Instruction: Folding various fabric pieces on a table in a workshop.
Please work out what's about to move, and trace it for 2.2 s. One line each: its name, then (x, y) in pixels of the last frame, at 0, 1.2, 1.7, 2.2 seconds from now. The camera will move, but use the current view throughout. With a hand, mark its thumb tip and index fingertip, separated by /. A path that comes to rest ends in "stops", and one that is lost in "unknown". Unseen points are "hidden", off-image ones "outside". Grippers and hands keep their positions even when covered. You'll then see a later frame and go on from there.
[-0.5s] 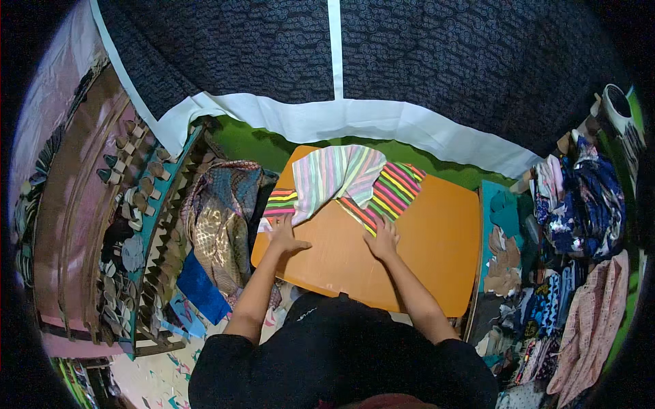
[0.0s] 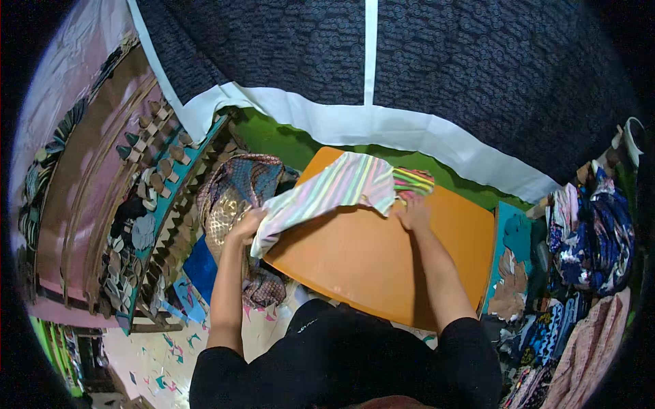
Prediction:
multicolored striped fabric: (340, 186) (317, 220) (337, 218) (345, 254)
left hand: (264, 210)/(270, 208) (274, 264)/(287, 259) (319, 310)/(322, 299) (290, 302)/(311, 316)
right hand: (392, 215)/(402, 194) (392, 181)/(387, 183) (329, 275)/(331, 270) (341, 309)/(340, 299)

